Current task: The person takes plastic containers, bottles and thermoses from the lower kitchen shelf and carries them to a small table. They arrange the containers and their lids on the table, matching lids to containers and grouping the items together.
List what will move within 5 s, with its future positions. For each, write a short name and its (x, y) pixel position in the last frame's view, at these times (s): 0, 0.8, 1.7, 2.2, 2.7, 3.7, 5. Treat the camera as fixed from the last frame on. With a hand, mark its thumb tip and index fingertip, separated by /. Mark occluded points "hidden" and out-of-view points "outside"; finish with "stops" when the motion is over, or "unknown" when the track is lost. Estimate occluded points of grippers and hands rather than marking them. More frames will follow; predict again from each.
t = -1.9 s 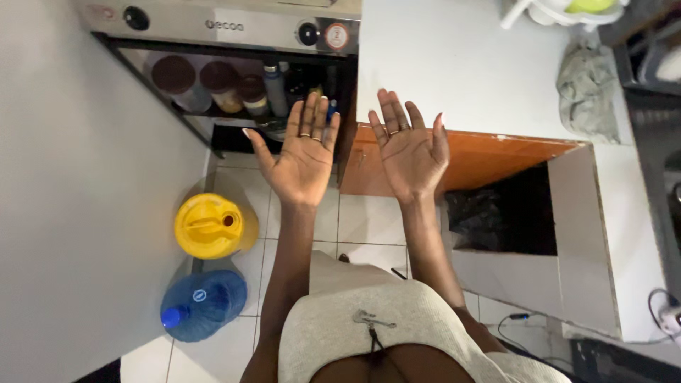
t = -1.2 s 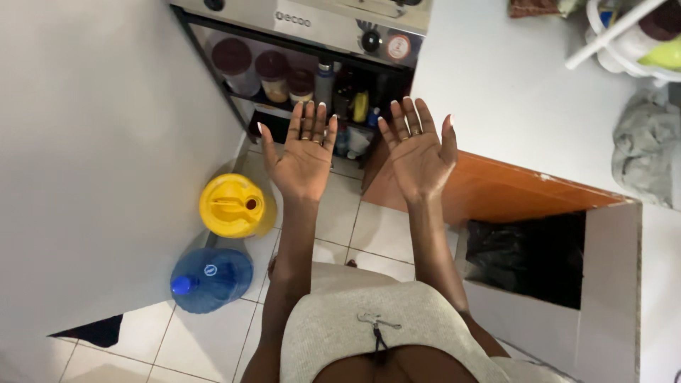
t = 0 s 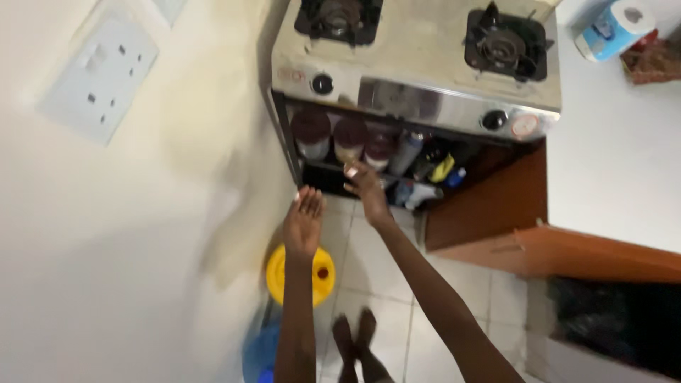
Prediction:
large clear container with brown lid and label: (312, 132) (307, 131) (393, 173) (644, 121) (617, 48) (602, 40) (602, 40)
medium clear container with brown lid and orange food: (349, 139) (349, 139) (349, 139) (349, 139) (349, 139) (349, 139) (438, 173)
left hand: (296, 200)/(305, 189) (284, 196)/(292, 189) (362, 188)/(354, 168) (508, 168)/(488, 150) (444, 154)/(436, 165) (295, 206)/(291, 209) (460, 212)/(426, 158)
right hand: (356, 173)/(355, 164) (295, 144)/(320, 114) (391, 203)/(429, 145) (622, 130)/outside (599, 47)/(664, 33) (343, 171)/(359, 136) (448, 193)/(467, 141)

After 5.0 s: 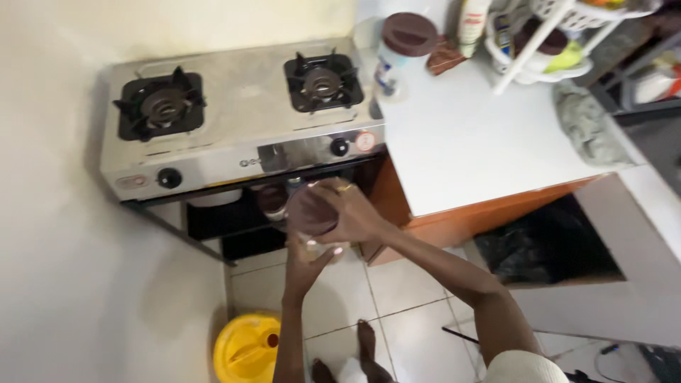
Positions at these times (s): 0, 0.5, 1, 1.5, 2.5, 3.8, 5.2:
medium clear container with brown lid and orange food: (314, 217) (444, 115) (441, 85) (447, 77) (445, 90) (445, 90) (419, 115)
small clear container with brown lid and dark contents: (272, 202) (272, 202) (272, 202) (272, 202) (270, 201) (312, 224) (383, 154)
left hand: (338, 251)/(291, 213) (386, 197)/(353, 169) (347, 203)/(314, 184) (294, 222)/(255, 214) (227, 274)/(195, 270) (337, 245)/(292, 199) (361, 140)/(373, 132)
right hand: (317, 240)/(313, 188) (437, 120)/(468, 84) (432, 85)/(472, 53) (433, 81)/(467, 53) (272, 217)/(258, 198) (314, 236)/(307, 174) (445, 104)/(449, 84)

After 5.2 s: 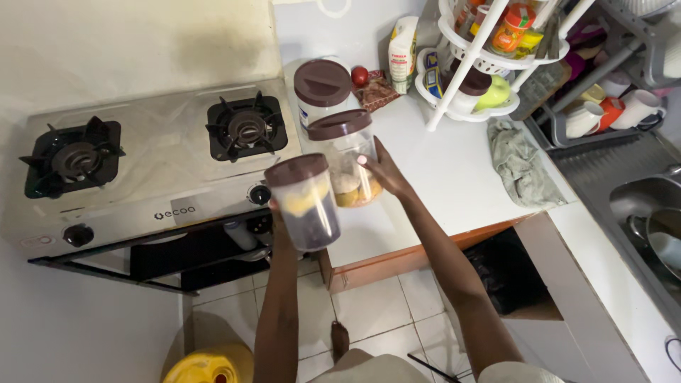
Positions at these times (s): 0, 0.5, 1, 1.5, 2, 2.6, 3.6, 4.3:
large clear container with brown lid and label: (322, 91) (322, 91) (318, 76) (330, 63) (88, 235) outside outside outside
medium clear container with brown lid and orange food: (348, 159) (299, 156) (313, 126) (311, 152) (175, 299) outside outside outside
small clear container with brown lid and dark contents: (304, 203) (262, 216) (275, 177) (272, 208) outside outside outside outside
left hand: (276, 193)/(295, 181) (246, 207)/(270, 182) (245, 167)/(266, 140) (235, 202)/(259, 172) outside/(108, 378) outside outside outside
right hand: (356, 157)/(368, 132) (332, 128)/(321, 112) (338, 77)/(328, 57) (329, 86)/(337, 51) (114, 257)/(98, 208) outside outside outside

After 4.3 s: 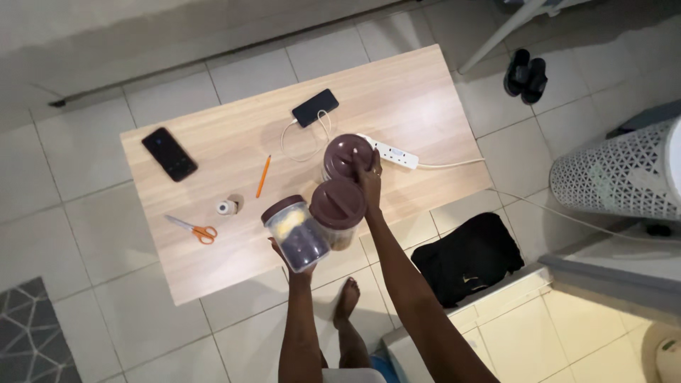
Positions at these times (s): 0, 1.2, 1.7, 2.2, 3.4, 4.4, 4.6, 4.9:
large clear container with brown lid and label: (347, 159) (344, 166) (344, 166) (335, 147) (270, 115) (257, 116) stops
medium clear container with brown lid and orange food: (337, 211) (309, 204) (300, 181) (300, 181) (300, 181) (289, 173) (278, 172) (252, 174)
small clear container with brown lid and dark contents: (296, 233) (253, 250) (237, 191) (245, 174) (217, 141) stops
small dark bottle with gold cap: (282, 211) (282, 211) (282, 211) (282, 211) (282, 211) (277, 205) (249, 189) (214, 177)
left hand: (267, 239)/(290, 219) (279, 260)/(241, 251) (266, 203)/(223, 194) (269, 187)/(228, 175) (229, 169)/(184, 151) (284, 209)/(279, 202) (255, 190)/(245, 184) (221, 180)/(210, 176)
right hand: (352, 177)/(355, 152) (297, 222)/(329, 195) (311, 204)/(329, 184) (333, 178)/(351, 149) (264, 145)/(275, 87) (280, 195)/(297, 144) (268, 194)/(291, 147) (236, 194)/(271, 151)

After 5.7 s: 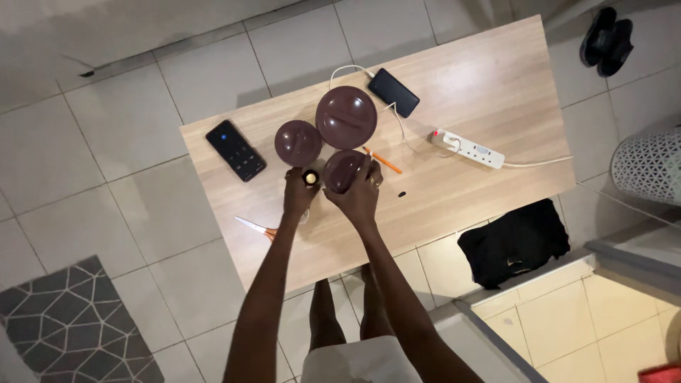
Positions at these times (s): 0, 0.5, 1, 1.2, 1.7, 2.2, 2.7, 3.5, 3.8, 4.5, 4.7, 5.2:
large clear container with brown lid and label: (346, 117) (346, 117) (346, 117) (346, 117) (345, 120) (345, 114) (361, 105) (409, 104) (412, 106) (412, 106) (412, 107) (395, 112)
medium clear container with brown lid and orange food: (347, 173) (349, 177) (349, 177) (349, 177) (349, 177) (349, 177) (349, 177) (349, 177) (349, 177) (329, 130) (331, 131) (339, 127)
small clear container with brown lid and dark contents: (298, 143) (298, 143) (298, 143) (298, 143) (298, 143) (298, 143) (298, 143) (298, 143) (298, 143) (282, 139) (278, 135) (277, 134)
black phone with white charging cable: (394, 93) (394, 93) (394, 93) (394, 93) (395, 85) (425, 78) stops
white power strip: (468, 148) (468, 148) (488, 141) (496, 131) stops
left hand: (318, 185)/(303, 164) (235, 155)/(235, 151) (315, 93)/(310, 78) (358, 120)/(339, 76) (351, 133)/(331, 78) (332, 118)/(297, 78) (250, 138)/(237, 132) (235, 163)/(224, 137) (299, 165)/(283, 122) (297, 156)/(274, 111) (301, 157)/(272, 105) (351, 159)/(329, 99)
right hand: (323, 193)/(369, 154) (441, 148)/(473, 133) (459, 129)/(469, 120) (456, 111)/(481, 93) (392, 104)/(401, 86) (365, 133)/(397, 87) (347, 132)/(375, 78) (389, 124)/(440, 79) (343, 213)/(349, 155) (319, 157)/(344, 101) (382, 124)/(409, 88) (381, 145)/(425, 91)

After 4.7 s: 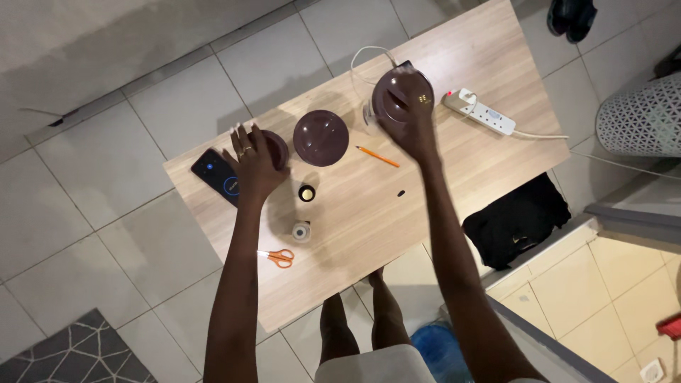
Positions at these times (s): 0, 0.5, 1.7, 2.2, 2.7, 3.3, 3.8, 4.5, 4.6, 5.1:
large clear container with brown lid and label: (399, 100) (381, 108) hidden hidden hidden hidden hidden hidden hidden hidden
left hand: (294, 170)/(255, 122) (346, 164)/(313, 106) outside outside outside outside outside outside outside outside
right hand: (372, 123)/(395, 82) (373, 144)/(409, 82) outside outside outside outside outside outside outside outside

